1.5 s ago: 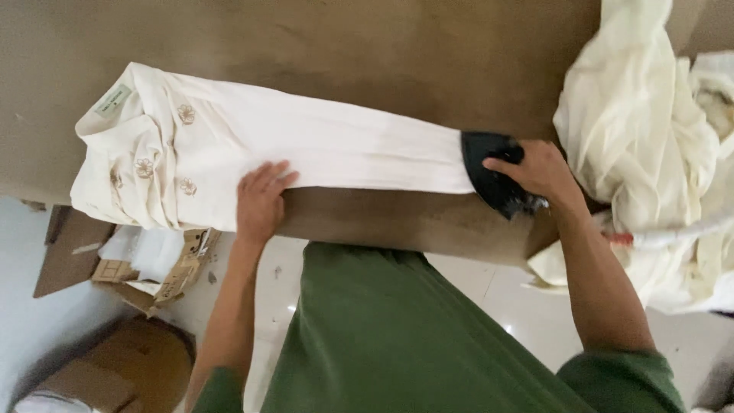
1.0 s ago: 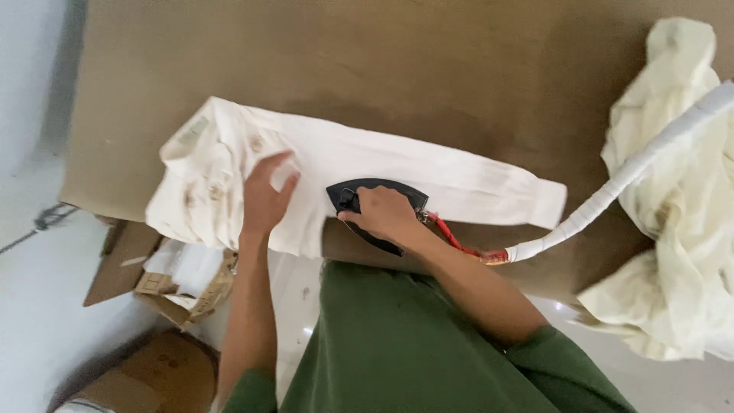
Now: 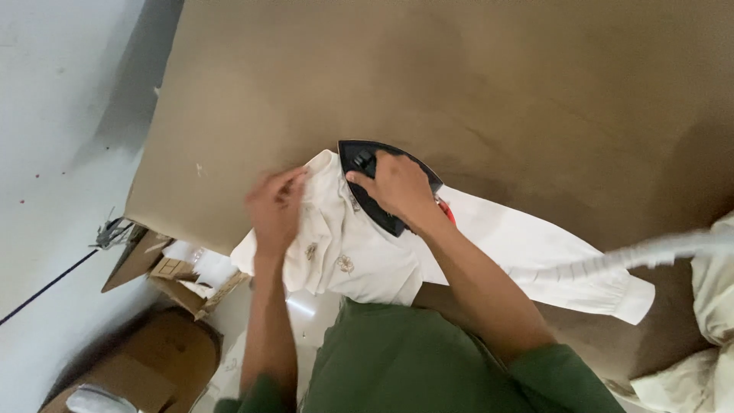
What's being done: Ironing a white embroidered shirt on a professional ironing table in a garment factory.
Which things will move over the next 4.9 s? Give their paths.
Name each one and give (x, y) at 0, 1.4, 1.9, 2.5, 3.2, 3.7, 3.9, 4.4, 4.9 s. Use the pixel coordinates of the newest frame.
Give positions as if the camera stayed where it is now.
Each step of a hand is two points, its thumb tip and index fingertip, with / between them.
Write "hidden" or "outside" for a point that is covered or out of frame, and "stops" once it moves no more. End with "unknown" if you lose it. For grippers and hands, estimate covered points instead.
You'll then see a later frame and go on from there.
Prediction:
white embroidered shirt: (367, 247) (541, 288) (615, 377) (650, 370) (584, 285) (576, 279) (582, 284) (551, 314) (539, 275)
black steam iron with hose: (381, 184) (638, 124) (638, 124) (638, 124) (638, 124) (634, 130) (640, 172) (577, 271) (393, 308)
left hand: (299, 176)/(299, 171) (583, 318)/(557, 272) (405, 332)/(416, 314) (318, 249)/(319, 236) (317, 216)/(302, 232) (334, 238)/(313, 247) (338, 249)/(321, 245) (313, 253)/(311, 241) (306, 271)/(284, 230)
right hand: (353, 175)/(383, 160) (566, 252)/(571, 231) unknown

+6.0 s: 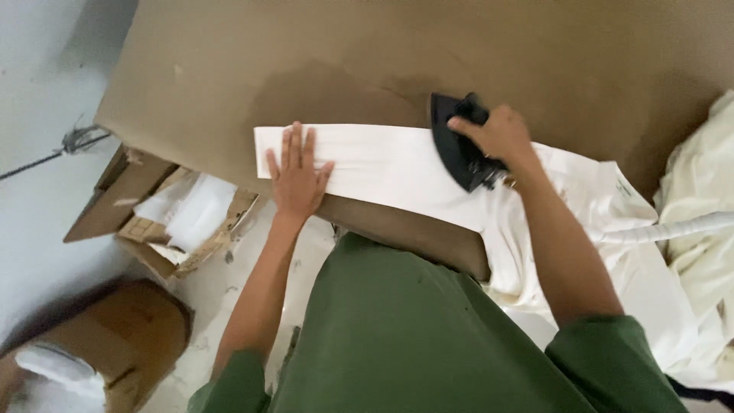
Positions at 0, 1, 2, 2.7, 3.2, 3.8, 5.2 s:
white embroidered shirt: (516, 224) (516, 224) (463, 279) (458, 180) (467, 175) (453, 179) (483, 129)
black steam iron with hose: (464, 141) (560, 39) (563, 59) stops
left hand: (332, 158)/(312, 127) (474, 144)/(467, 121) (344, 223)/(336, 223) (339, 31)/outside (183, 19)/(169, 14) (279, 172)/(267, 169) (482, 64)/(468, 46)
right hand: (450, 117)/(490, 125) (604, 18)/outside (672, 364)/(680, 380) (643, 193)/(677, 174) (651, 236)/(667, 243) (544, 285)/(553, 287) (526, 73)/(529, 75)

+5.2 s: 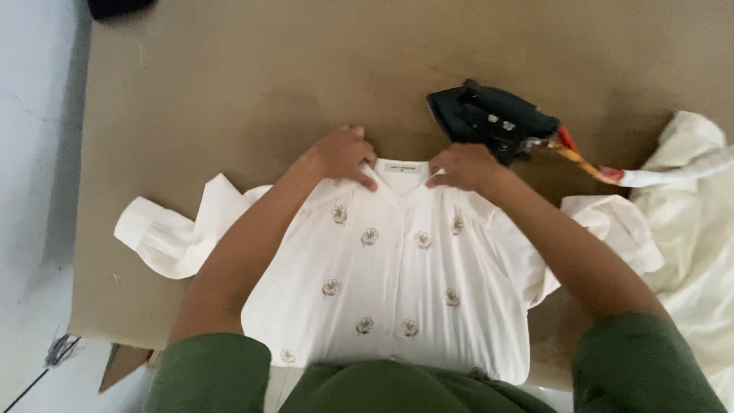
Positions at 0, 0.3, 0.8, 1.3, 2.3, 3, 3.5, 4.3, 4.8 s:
white embroidered shirt: (390, 264) (386, 256) (375, 279) (375, 279) (375, 279) (361, 273) (331, 336) (393, 300) (414, 292)
black steam iron with hose: (487, 120) (487, 120) (410, 168) (479, 158) (437, 258) (346, 292) (256, 294) (437, 386) (546, 347)
left hand: (380, 190)/(366, 171) (376, 181)/(375, 159) (377, 266)/(376, 255) (414, 224)/(406, 198) (351, 165)/(340, 150) (230, 237)/(207, 240) (97, 283)/(85, 267) (489, 322)/(489, 299) (554, 260)/(545, 258)
right hand: (428, 181)/(436, 174) (438, 154)/(434, 125) (378, 181)/(407, 163) (477, 184)/(491, 214) (403, 262)/(436, 241) (284, 333)/(309, 314) (191, 332)/(216, 317) (424, 407)/(441, 396) (555, 356)/(571, 367)

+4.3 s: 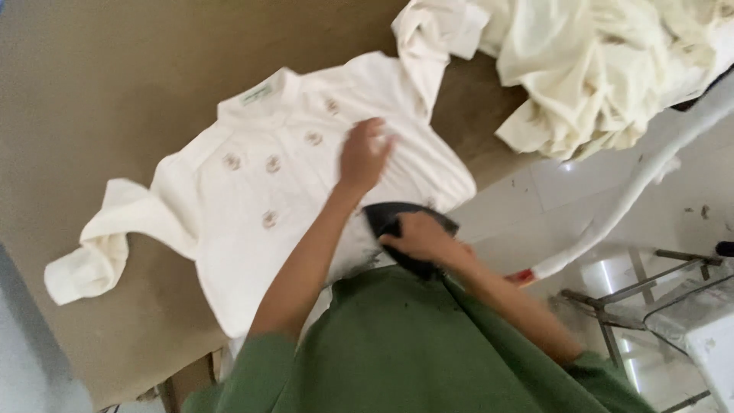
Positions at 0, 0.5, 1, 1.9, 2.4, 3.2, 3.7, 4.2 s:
white embroidered shirt: (310, 178) (331, 168) (316, 174) (246, 42) (284, 96) (267, 98) (274, 100) (292, 96)
black steam iron with hose: (411, 235) (475, 146) (480, 79) (480, 79) (480, 79) (480, 79) (480, 79) (472, 65)
left hand: (392, 142)/(378, 124) (404, 61)/(400, 66) (186, 166)/(165, 164) outside (280, 123)/(276, 120) (376, 142)/(351, 131) (370, 160)/(341, 148) (457, 138)/(437, 108)
right hand: (382, 235)/(400, 226) (458, 132)/(481, 134) (439, 39)/(454, 5) outside (431, 43)/(439, 39) (421, 129)/(430, 121) (446, 137)/(455, 129) (458, 46)/(475, 49)

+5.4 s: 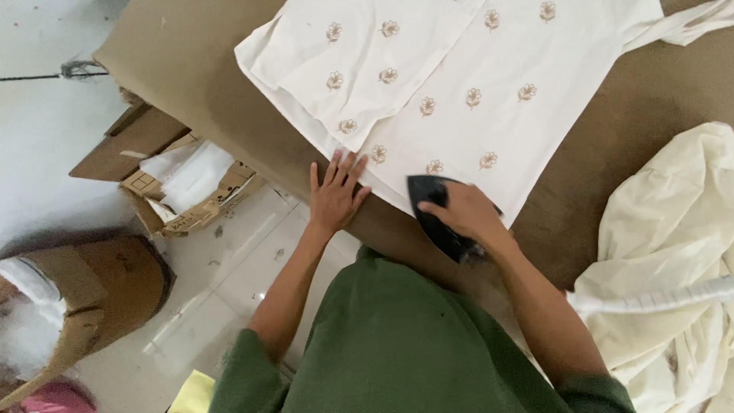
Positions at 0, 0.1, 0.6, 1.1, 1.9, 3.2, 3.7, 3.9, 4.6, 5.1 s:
white embroidered shirt: (447, 80) (447, 80) (447, 80) (430, 86) (435, 65) (410, 15) (429, 47) (411, 50) (416, 31) (427, 13)
black steam iron with hose: (451, 216) (426, 202) (416, 235) (549, 229) (557, 205) (420, 57) (349, 105) (329, 116) (284, 101) (257, 53)
left hand: (370, 187)/(365, 156) (356, 179)/(350, 153) (369, 162)/(347, 131) (357, 139)/(365, 130) (456, 50)/(473, 22) (355, 159)/(356, 159) (272, 66)/(253, 60) (239, 44)/(231, 51) (250, 48)/(231, 36) outside
right hand: (417, 201)/(436, 200) (389, 191)/(412, 189) (377, 225)/(397, 212) (548, 191)/(575, 206) (359, 160)/(360, 158) (422, 28)/(446, 54) (335, 83)/(365, 99) (317, 106)/(349, 122) (259, 92)/(293, 95) (219, 61)/(253, 59)

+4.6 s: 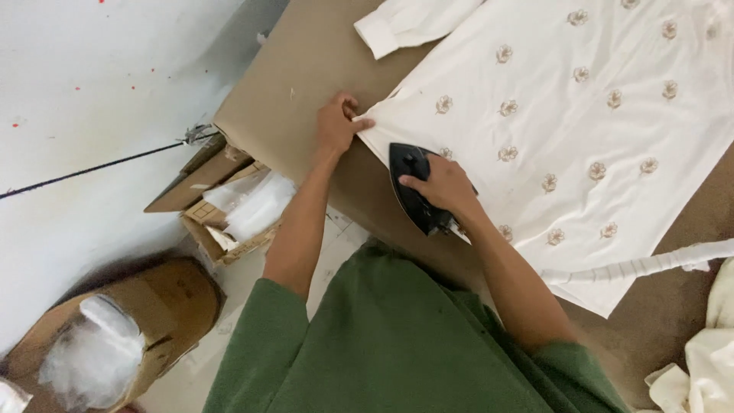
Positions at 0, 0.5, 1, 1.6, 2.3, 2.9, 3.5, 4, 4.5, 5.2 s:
white embroidered shirt: (562, 126) (573, 109) (578, 66) (567, 89) (538, 139) stops
black steam iron with hose: (427, 187) (401, 141) (425, 124) (440, 28) (480, 155) (546, 42) (447, 145) (653, 141) (562, 268) (607, 293)
left hand: (372, 122)/(353, 110) (396, 13)/outside (450, 46)/(440, 21) (368, 95)/(361, 115) (442, 40)/(430, 42) (393, 99)/(382, 109) (414, 80)/(409, 79) (536, 315)/(561, 285) (591, 269)/(586, 287) (507, 274)/(513, 238)
right hand: (397, 176)/(422, 174) (363, 148)/(383, 138) (413, 130)/(430, 132) (421, 13)/(434, 28) (485, 135)/(484, 152) (542, 18)/(555, 38) (423, 142)/(436, 147) (626, 115)/(640, 135) (529, 286)/(522, 276) (572, 308)/(577, 301)

